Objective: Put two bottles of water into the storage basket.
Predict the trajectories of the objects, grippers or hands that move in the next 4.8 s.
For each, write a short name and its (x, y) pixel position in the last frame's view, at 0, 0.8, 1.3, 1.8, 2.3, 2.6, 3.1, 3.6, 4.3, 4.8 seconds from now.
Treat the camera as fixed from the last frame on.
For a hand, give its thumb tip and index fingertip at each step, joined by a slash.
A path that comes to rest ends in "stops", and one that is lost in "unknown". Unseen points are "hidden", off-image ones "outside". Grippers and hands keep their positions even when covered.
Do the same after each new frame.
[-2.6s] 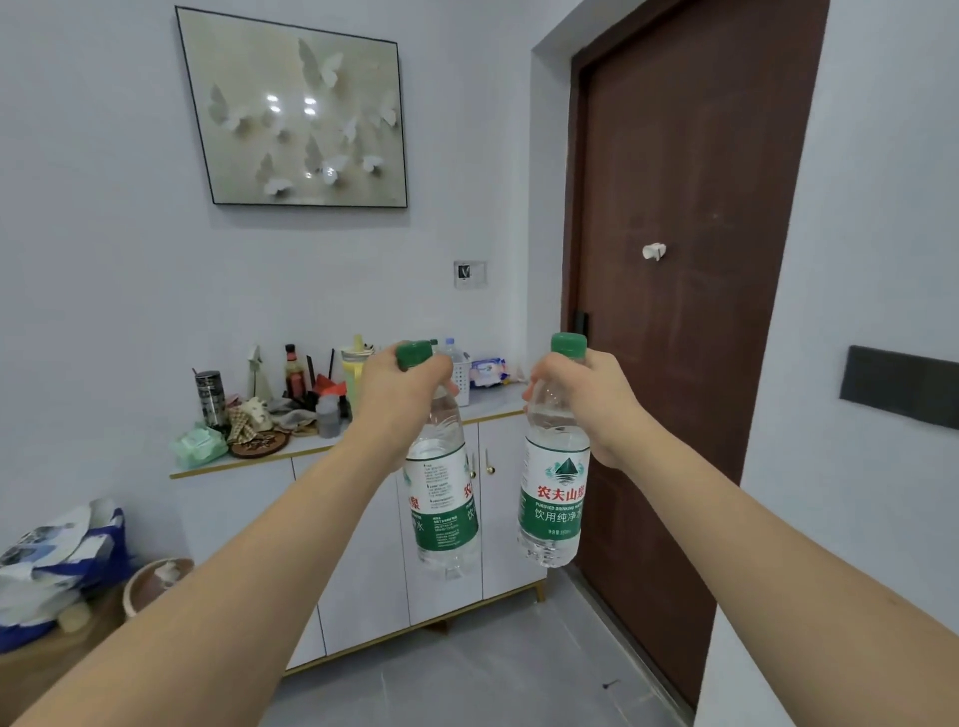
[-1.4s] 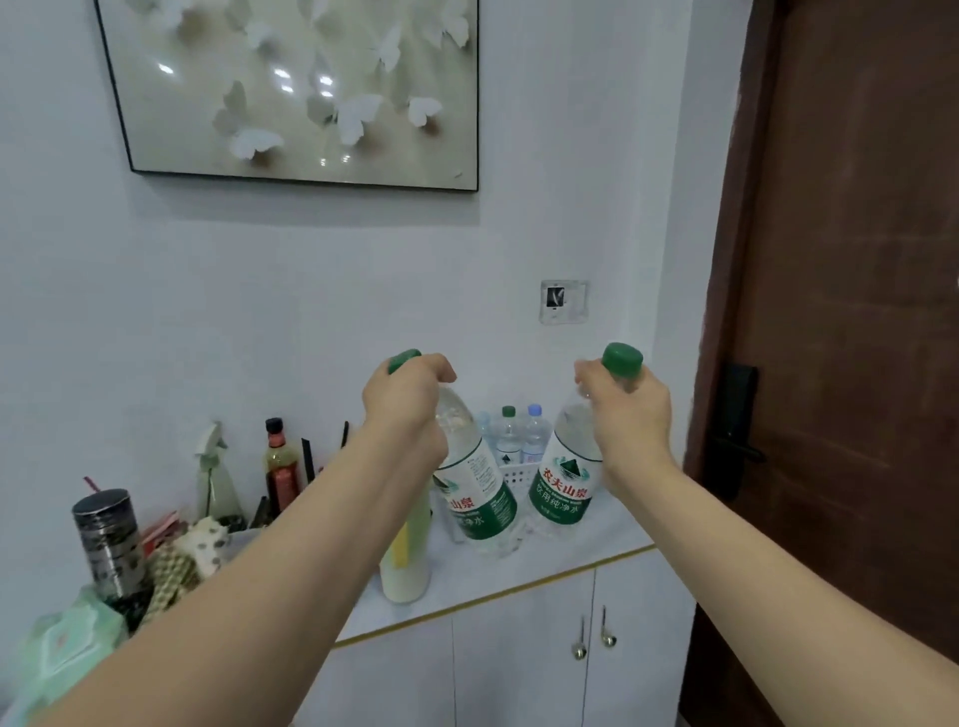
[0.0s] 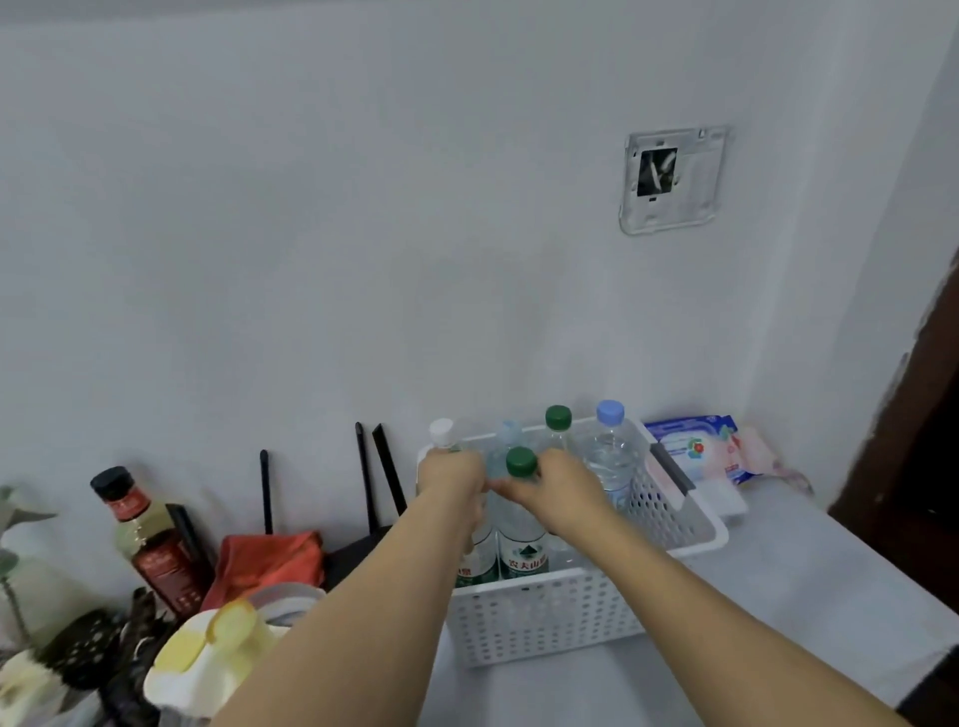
green-label water bottle: (474, 552) (465, 596) (465, 596) hidden hidden hidden hidden hidden hidden hidden
green-label water bottle: (523, 535) (522, 565) (522, 565) hidden hidden hidden hidden hidden hidden hidden
left hand: (478, 476)/(469, 466) (517, 400)/(511, 389) (921, 427)/(877, 372) unknown
right hand: (488, 481)/(529, 496) (624, 454)/(633, 422) outside unknown

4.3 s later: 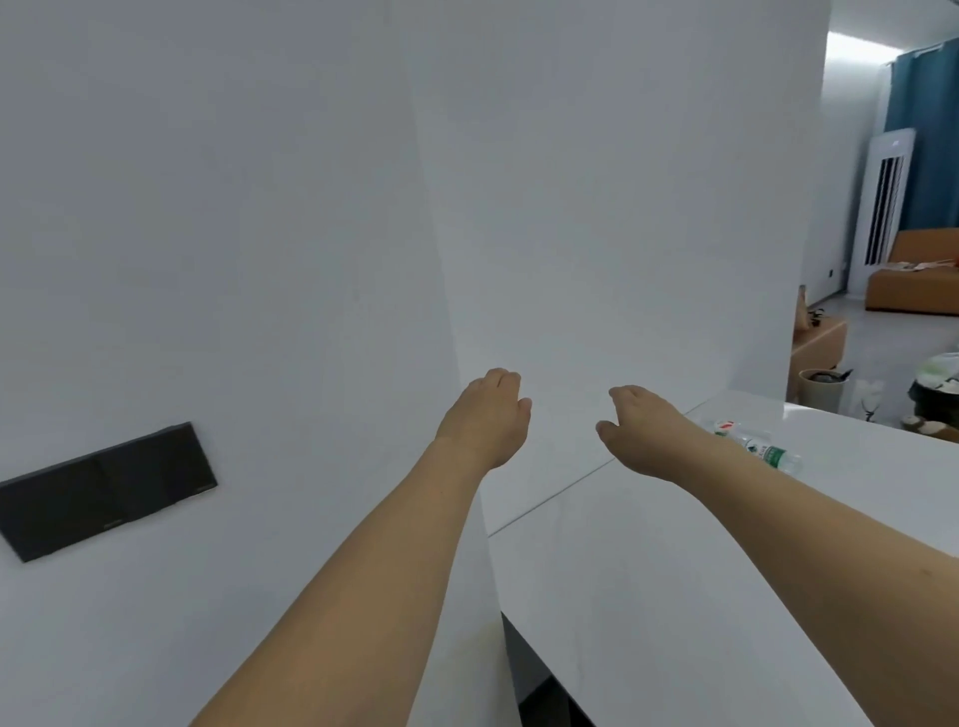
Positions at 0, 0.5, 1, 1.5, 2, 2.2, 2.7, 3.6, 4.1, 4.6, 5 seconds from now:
green-label water bottle: (766, 453) (766, 453) (766, 453) (766, 453) (766, 453) (766, 453) (766, 453) (753, 458) (764, 430) (811, 329) (937, 311)
red-label water bottle with white cap: (742, 435) (742, 435) (742, 435) (742, 435) (742, 435) (742, 435) (742, 435) (736, 439) (775, 432) (802, 341) (883, 317)
left hand: (521, 398)/(511, 376) (653, 363)/(633, 346) (710, 343)/(690, 332) (796, 328)/(773, 318) (794, 336)/(769, 332) (765, 345)/(741, 344) (750, 399)/(741, 405) (728, 435)/(724, 446) (727, 416)/(726, 420) (759, 317)/(754, 321) (875, 274)/(865, 283)
right hand: (608, 418)/(618, 403) (763, 392)/(758, 378) (799, 357)/(796, 351) (878, 342)/(869, 336) (861, 340)/(849, 339) (834, 345)/(822, 343) (766, 369)/(756, 368) (703, 423)/(710, 428) (738, 415)/(741, 417) (761, 325)/(760, 331) (827, 299)/(817, 313)

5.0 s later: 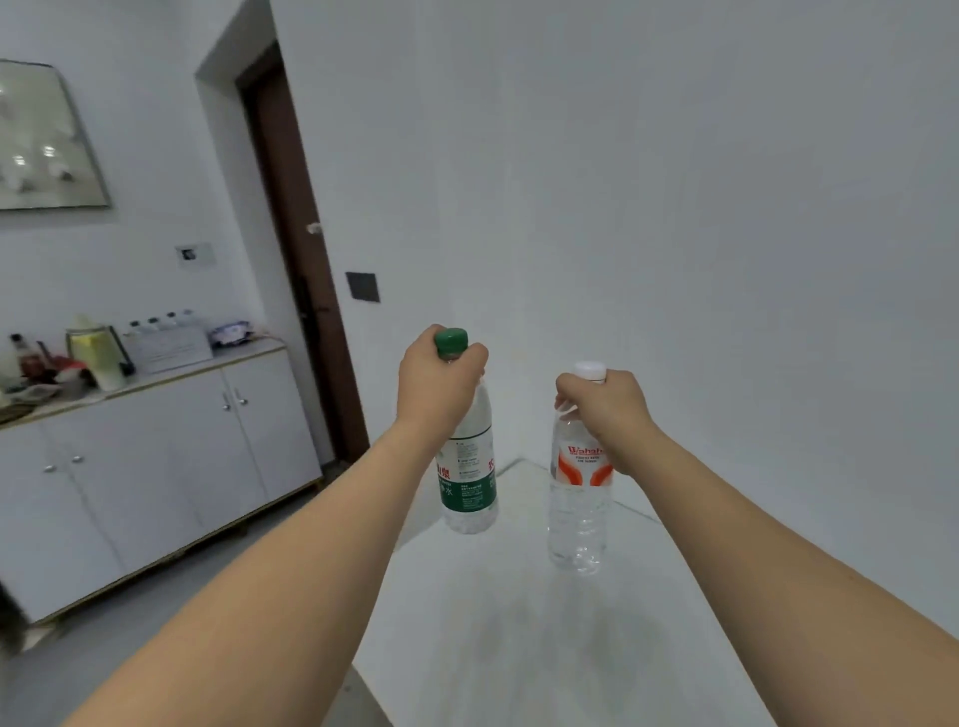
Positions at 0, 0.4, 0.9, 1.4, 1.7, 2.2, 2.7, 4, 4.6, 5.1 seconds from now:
green-label water bottle: (466, 442) (133, 510) (30, 481) (134, 377) (121, 356) (65, 338) (99, 326) (139, 286) (170, 310) (176, 331)
red-label water bottle with white cap: (581, 472) (296, 479) (200, 450) (226, 359) (204, 347) (130, 324) (150, 311) (169, 281) (184, 306) (192, 327)
left hand: (473, 354)/(467, 358) (127, 397)/(129, 402) (23, 374)/(27, 375) (118, 310)/(120, 311) (110, 298)/(113, 302) (60, 293)/(61, 294) (93, 288)/(92, 290) (137, 263)/(132, 266) (171, 297)/(164, 296) (175, 321)/(173, 315)
right hand: (561, 392)/(559, 406) (266, 393)/(279, 408) (180, 375)/(195, 388) (211, 310)/(218, 314) (187, 305)/(191, 311) (121, 292)/(124, 295) (143, 286)/(146, 288) (165, 264)/(167, 266) (175, 294)/(181, 295) (181, 317)/(189, 320)

